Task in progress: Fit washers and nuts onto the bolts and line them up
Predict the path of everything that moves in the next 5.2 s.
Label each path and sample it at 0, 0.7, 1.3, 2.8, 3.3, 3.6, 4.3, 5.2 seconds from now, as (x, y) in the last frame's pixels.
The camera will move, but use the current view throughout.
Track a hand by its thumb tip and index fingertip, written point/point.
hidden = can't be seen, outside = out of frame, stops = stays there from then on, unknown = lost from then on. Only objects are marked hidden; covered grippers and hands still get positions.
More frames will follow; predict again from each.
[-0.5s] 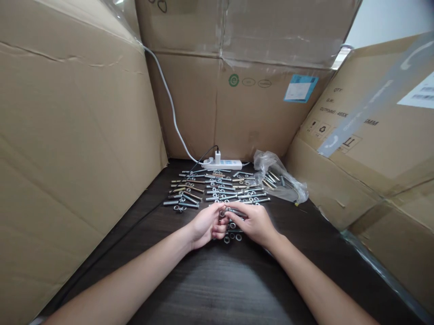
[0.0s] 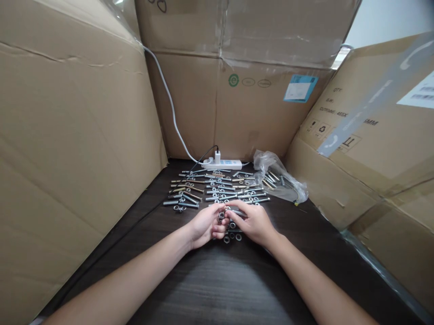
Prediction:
long silver bolt: (236, 213) (236, 207) (236, 202) (256, 206) (257, 207) stops
small bunch of steel washers: (222, 216) (225, 213) (228, 211) hidden hidden hidden (258, 213) (258, 213)
left hand: (226, 206)/(227, 216) (237, 211)/(231, 219) (233, 215)/(229, 220) (250, 208)/(248, 206) (271, 221)/(268, 221) (264, 211)/(268, 210) (251, 217)/(255, 217) (220, 202)/(223, 210)
right hand: (229, 214)/(225, 207) (228, 216)/(224, 205) (244, 202)/(242, 204) (267, 201)/(261, 202) (274, 190)/(268, 190) (275, 189)/(269, 189) (274, 190)/(268, 191) (280, 190)/(275, 189)

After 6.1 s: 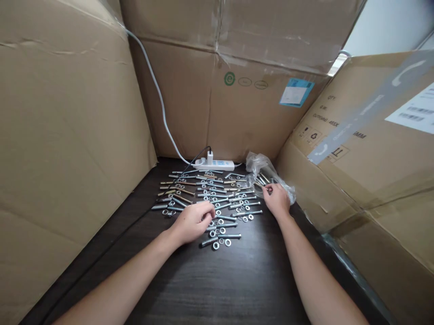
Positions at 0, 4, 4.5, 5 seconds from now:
right hand: (264, 188)/(264, 190) (233, 213)/(233, 221) stops

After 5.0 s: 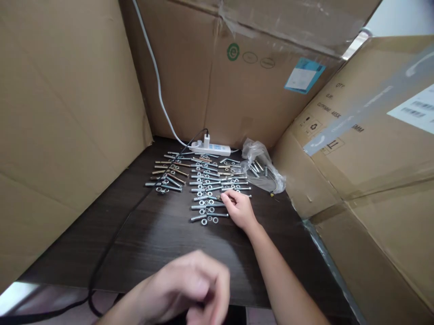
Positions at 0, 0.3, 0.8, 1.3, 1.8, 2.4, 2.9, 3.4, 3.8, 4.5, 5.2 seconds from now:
long brass-coloured bolt: (231, 200) (232, 200) (227, 198) (225, 199) (224, 199) (224, 198) (224, 200) stops
left hand: (218, 298)/outside (216, 181)/(215, 186) (213, 199)/(218, 198) (213, 197)/(216, 198) (213, 201)/(219, 198) (215, 196)/(216, 196) (215, 196)/(215, 200) (215, 196)/(212, 203) (214, 196)/(215, 202) (214, 197)/(215, 199) (214, 195)/(209, 207)
right hand: (223, 195)/(223, 204) (223, 195)/(223, 203) (221, 196)/(220, 202) (219, 199)/(215, 194) (218, 201)/(216, 197) (218, 200)/(216, 194) (216, 203)/(216, 198) (216, 203)/(214, 195) (217, 204)/(214, 198) stops

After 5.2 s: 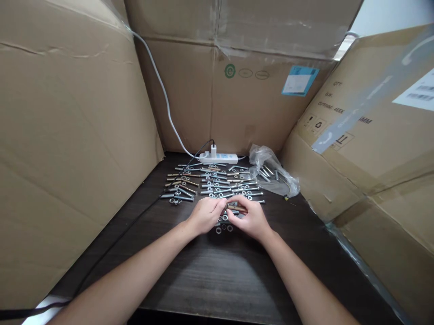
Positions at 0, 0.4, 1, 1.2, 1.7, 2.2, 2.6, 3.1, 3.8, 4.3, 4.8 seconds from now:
long brass-coloured bolt: (236, 208) (237, 207) (236, 207) (236, 208) (237, 206) (236, 208) (237, 207) (236, 209) (249, 200) (239, 203) (259, 188)
flat washer and lock washer: hidden hidden hidden hidden (227, 203) (228, 203) (228, 203) (225, 203) (221, 202) (220, 204) (216, 205)
left hand: (226, 201)/(223, 214) (227, 207)/(228, 206) (227, 203)/(225, 212) (229, 205)/(226, 212) (225, 208)/(229, 205) (227, 201)/(225, 212) (225, 208)/(228, 205) (227, 202)/(219, 212) (224, 196)/(224, 207) (223, 196)/(223, 206) (219, 196)/(220, 202)
right hand: (230, 212)/(227, 206) (230, 210)/(229, 204) (230, 210)/(229, 205) (230, 210)/(229, 205) (230, 210)/(229, 203) (229, 211)/(228, 206) (230, 210)/(229, 204) (229, 212)/(228, 206) (236, 200)/(235, 190) (231, 205)/(228, 199) (258, 193)/(255, 188)

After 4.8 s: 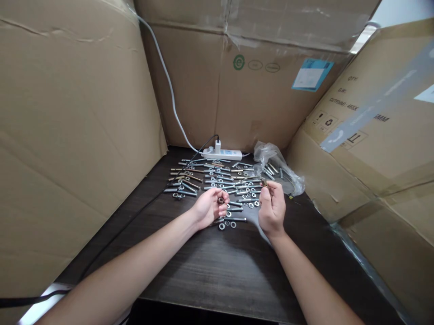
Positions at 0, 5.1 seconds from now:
long brass-coloured bolt: (265, 185) (228, 196)
right hand: (264, 190)/(260, 185) (269, 194)/(273, 208)

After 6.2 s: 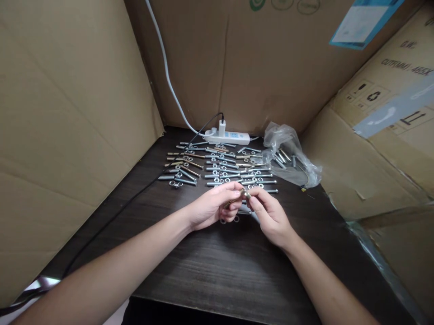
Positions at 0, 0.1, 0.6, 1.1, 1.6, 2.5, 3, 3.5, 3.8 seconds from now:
long brass-coloured bolt: (235, 200) (235, 200) (234, 200) (261, 194) (273, 200) (268, 199) stops
left hand: (243, 194)/(243, 197) (243, 193)/(243, 196) (243, 192)/(239, 201) (243, 204)/(241, 207) (265, 202)/(264, 202) (277, 220)/(282, 220) (255, 193)/(258, 197) (245, 199)/(249, 209) (240, 196)/(243, 205)
right hand: (251, 199)/(244, 204) (250, 200)/(243, 203) (246, 206)/(244, 210) (279, 195)/(272, 193) (282, 199)/(274, 199) (289, 177)/(283, 176) (292, 176)/(285, 176) (298, 178)/(291, 171) (299, 178)/(296, 170)

